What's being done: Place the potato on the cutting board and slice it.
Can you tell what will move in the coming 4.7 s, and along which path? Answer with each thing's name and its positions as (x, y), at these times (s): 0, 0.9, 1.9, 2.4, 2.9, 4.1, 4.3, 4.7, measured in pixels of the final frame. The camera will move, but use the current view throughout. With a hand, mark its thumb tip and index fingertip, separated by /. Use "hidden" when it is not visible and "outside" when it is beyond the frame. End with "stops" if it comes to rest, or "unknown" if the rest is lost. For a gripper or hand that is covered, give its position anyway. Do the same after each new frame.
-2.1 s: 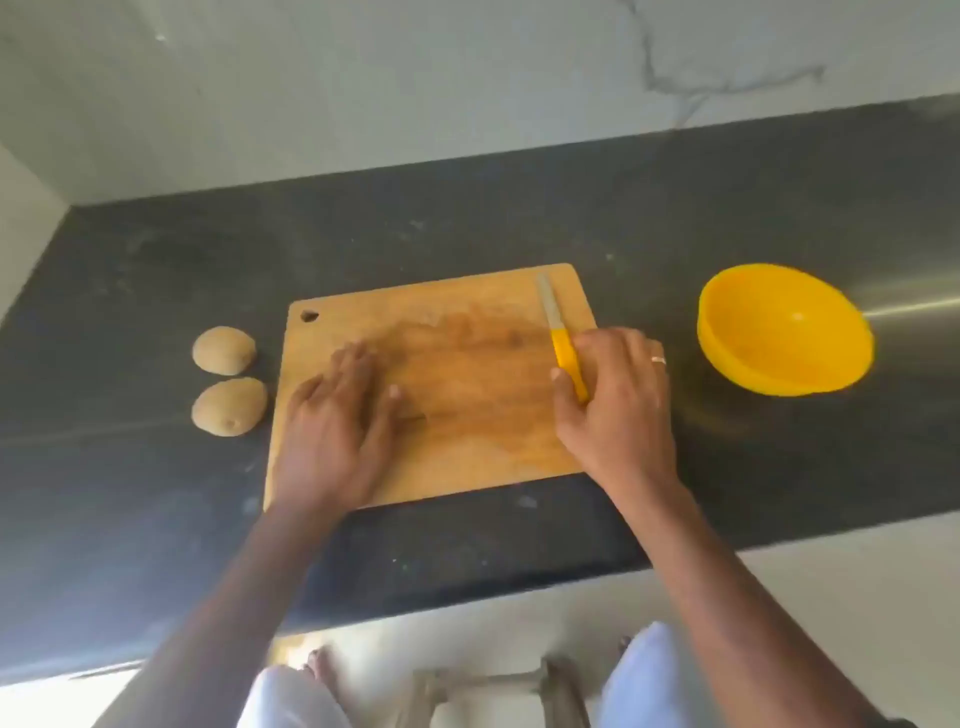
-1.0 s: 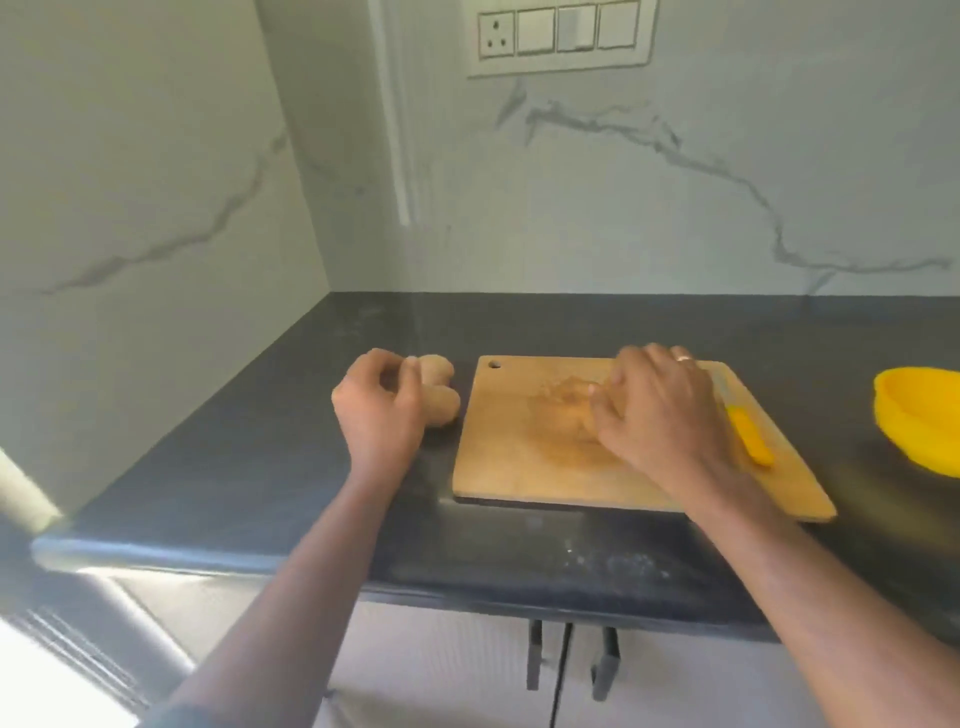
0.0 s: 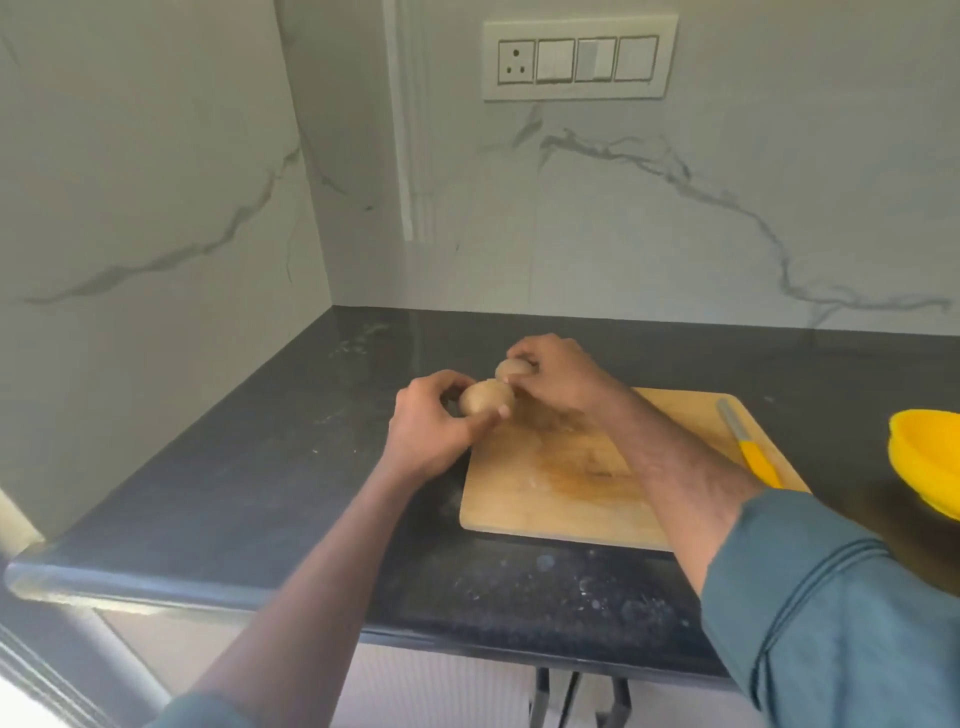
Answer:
larger brown potato: (486, 399) (500, 402) (636, 427) (638, 426) (640, 423) (623, 438) (620, 432) (617, 428)
yellow-handled knife: (750, 450) (750, 450) (748, 448) (744, 445) (734, 444) (672, 427) (673, 426) (666, 438)
left hand: (509, 407)/(482, 396) (519, 413)/(498, 391) (668, 450)/(640, 413) (664, 451)/(643, 412) (660, 447)/(654, 408) (634, 461)/(638, 422) (634, 456)/(633, 420) (634, 451)/(628, 409)
right hand: (508, 379)/(506, 357) (518, 395)/(499, 350) (758, 466)/(771, 461) (758, 458)/(768, 464) (767, 456)/(761, 459) (679, 435)/(668, 398) (680, 434)/(668, 398) (677, 446)/(663, 410)

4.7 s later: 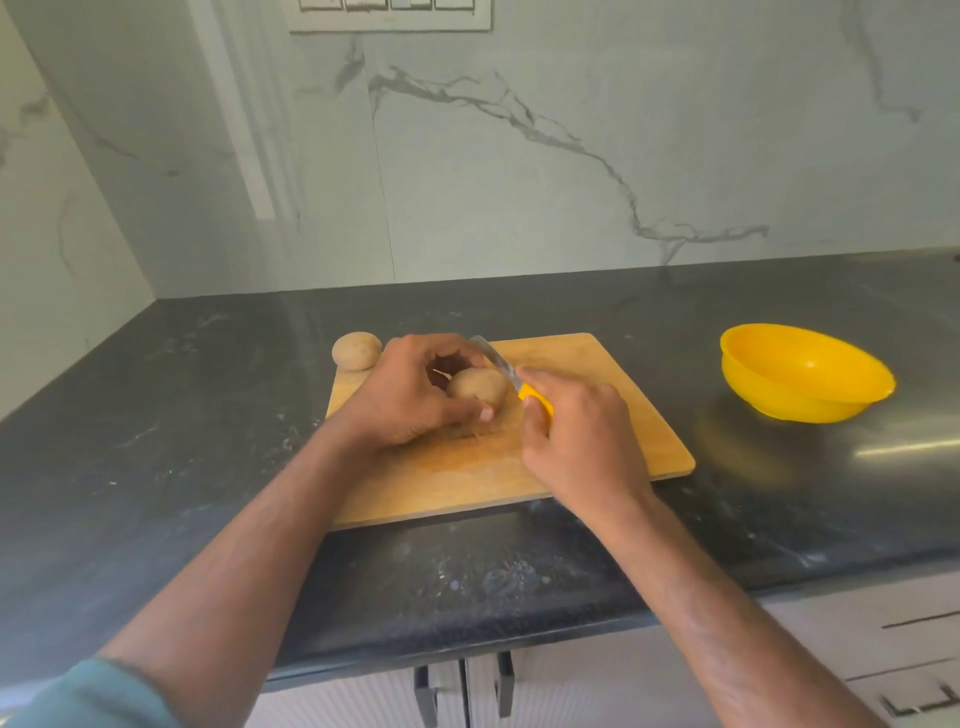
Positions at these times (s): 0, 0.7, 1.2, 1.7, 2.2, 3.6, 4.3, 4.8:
yellow-handled knife: (525, 390) (518, 391) (519, 402) (522, 424) (546, 433) (507, 388) (507, 413) (515, 435)
right hand: (531, 397)/(516, 362) (516, 396)/(507, 361) (514, 416)/(507, 375) (517, 437)/(511, 400) (541, 437)/(526, 407) (498, 389)/(494, 357) (502, 420)/(494, 383) (507, 448)/(500, 415)

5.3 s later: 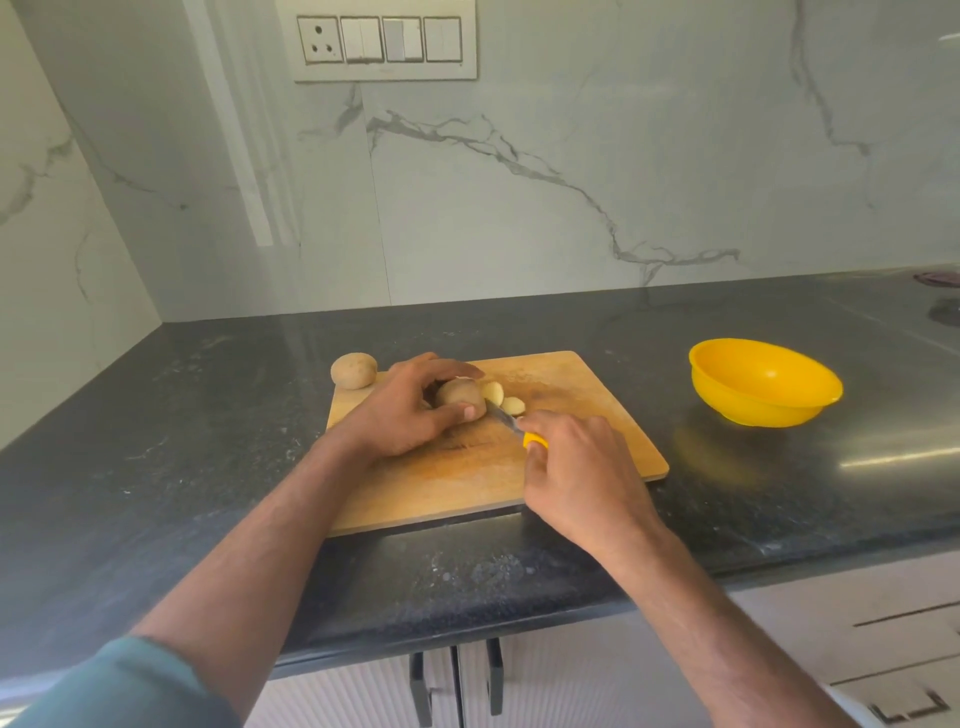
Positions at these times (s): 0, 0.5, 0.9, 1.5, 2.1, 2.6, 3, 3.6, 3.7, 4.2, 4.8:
yellow-handled knife: (528, 437) (532, 412) (533, 397) (516, 401) (499, 406) (486, 400) (487, 419) (512, 441) (522, 439) (500, 400) (489, 396)
left hand: (478, 407)/(483, 376) (472, 407)/(465, 361) (475, 413)/(465, 373) (478, 413)/(475, 381) (478, 413)/(464, 377) (476, 410)/(461, 381) (476, 412)/(464, 386) (474, 406)/(454, 385) (469, 404)/(454, 378) stops
right hand: (530, 438)/(510, 410) (534, 413)/(518, 389) (538, 398)/(522, 376) (519, 407)/(505, 374) (502, 412)/(491, 378) (482, 401)/(477, 372) (483, 428)/(478, 396) (513, 449)/(497, 423) (524, 441)/(506, 413) (497, 403)/(489, 371) (485, 395)/(480, 363)

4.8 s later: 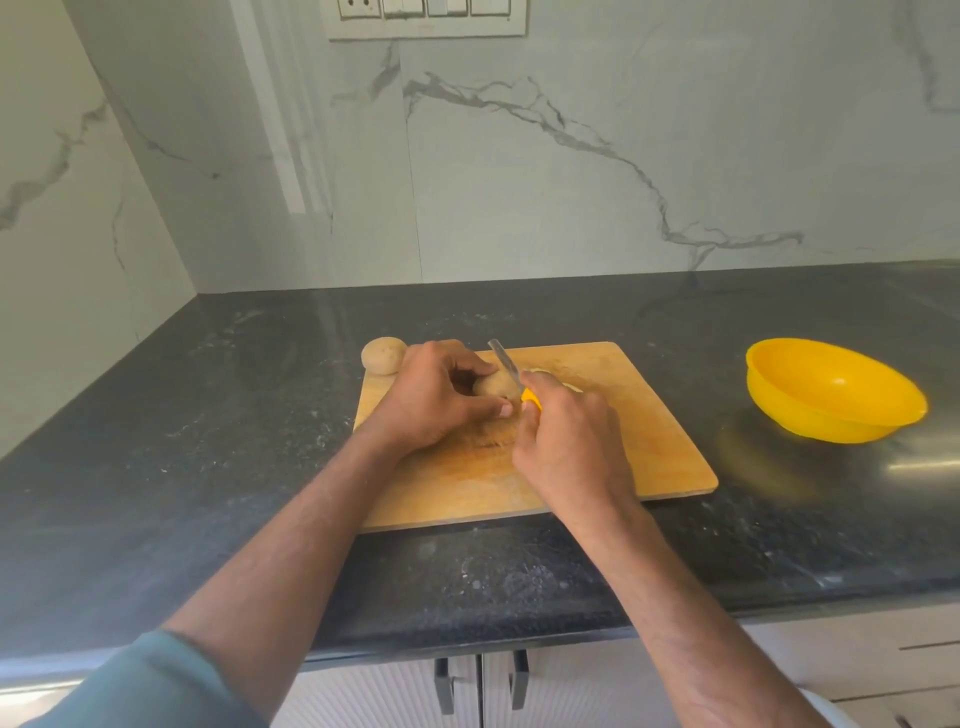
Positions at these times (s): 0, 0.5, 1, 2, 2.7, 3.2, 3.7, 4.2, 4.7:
yellow-handled knife: (526, 393) (523, 412) (524, 421) (557, 416) (523, 393) (518, 401) (528, 410) (537, 419) (545, 419)
left hand: (512, 403)/(495, 369) (514, 406)/(499, 368) (512, 403)/(519, 365) (510, 405)/(493, 369) (510, 400)/(490, 373) (507, 398)/(497, 368) (508, 393)/(513, 365) (501, 397)/(510, 361) (505, 392)/(520, 362)
right hand: (522, 394)/(518, 358) (518, 417)/(512, 384) (529, 446)/(520, 398) (559, 424)/(546, 386) (518, 394)/(514, 356) (517, 408)/(510, 378) (526, 442)/(519, 419) (534, 421)/(525, 393) (549, 419)/(524, 376)

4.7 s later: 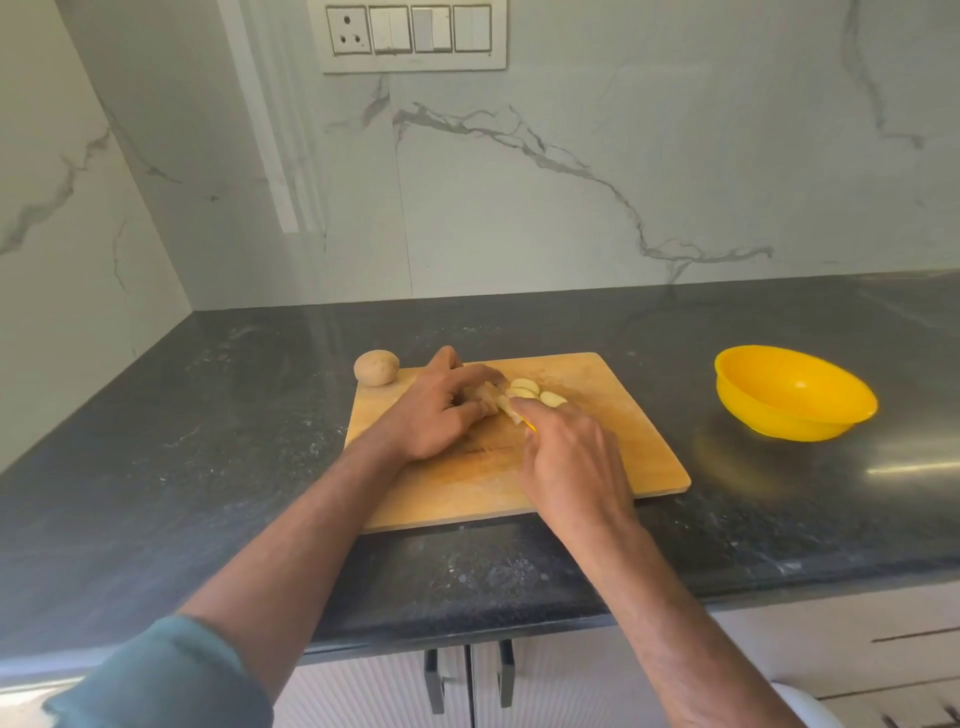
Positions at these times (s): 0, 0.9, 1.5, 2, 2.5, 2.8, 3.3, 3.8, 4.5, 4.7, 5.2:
yellow-handled knife: (526, 423) (501, 403) (495, 401) (486, 388) (493, 402) (501, 414) (516, 437) (534, 426) (530, 407) (533, 400) (506, 410)
left hand: (490, 399)/(504, 371) (488, 405)/(473, 380) (489, 406)/(474, 381) (487, 400)/(477, 353) (492, 399)/(488, 371) (489, 399)/(486, 371) (487, 392)/(485, 367) (482, 404)/(479, 366) (491, 409)/(476, 375) (494, 408)/(477, 372) (489, 414)/(468, 377)
right hand: (530, 422)/(506, 383) (501, 408)/(494, 365) (495, 403)/(488, 359) (493, 412)/(482, 371) (500, 425)/(484, 383) (504, 440)/(496, 413) (514, 445)/(501, 406) (544, 426)/(527, 394) (533, 411)/(521, 381) (535, 409)/(529, 362) (507, 415)/(499, 372)

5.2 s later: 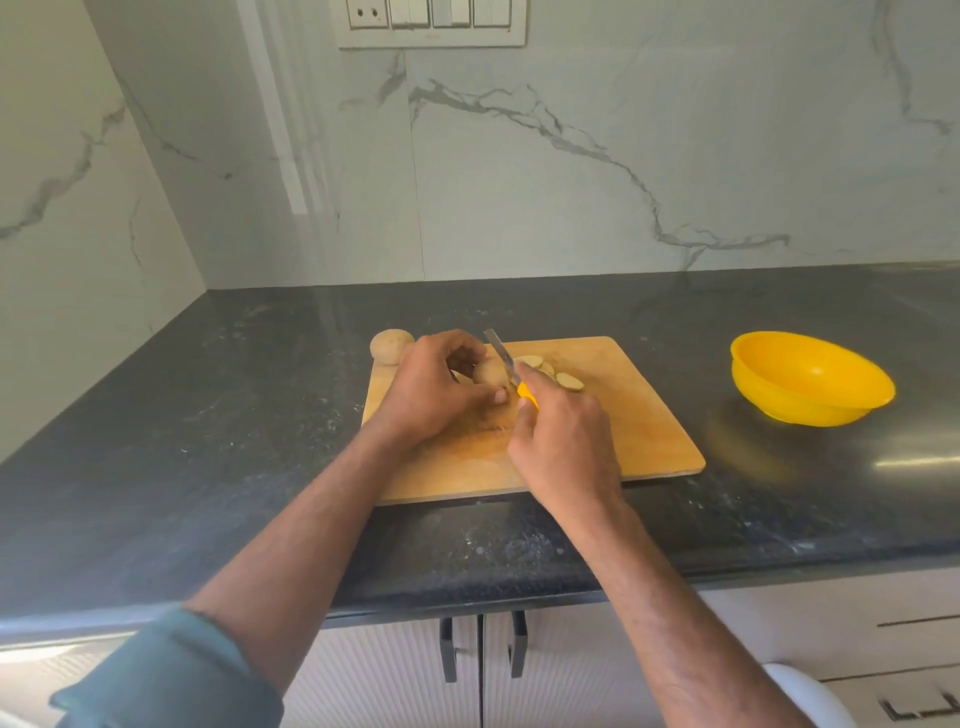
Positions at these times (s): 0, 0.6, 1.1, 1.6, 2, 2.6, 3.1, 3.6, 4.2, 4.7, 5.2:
yellow-handled knife: (523, 389) (519, 388) (517, 390) (508, 379) (510, 392) (512, 411) (535, 414) (539, 411) (529, 397) (530, 408) (528, 382)
right hand: (524, 394)/(516, 351) (519, 397)/(511, 351) (516, 395)/(510, 348) (519, 398)/(505, 371) (507, 404)/(495, 381) (513, 418)/(506, 377) (538, 416)/(531, 404) (542, 414)/(541, 408) (533, 401)/(533, 392) (535, 408)/(529, 391) (531, 391)/(526, 372)

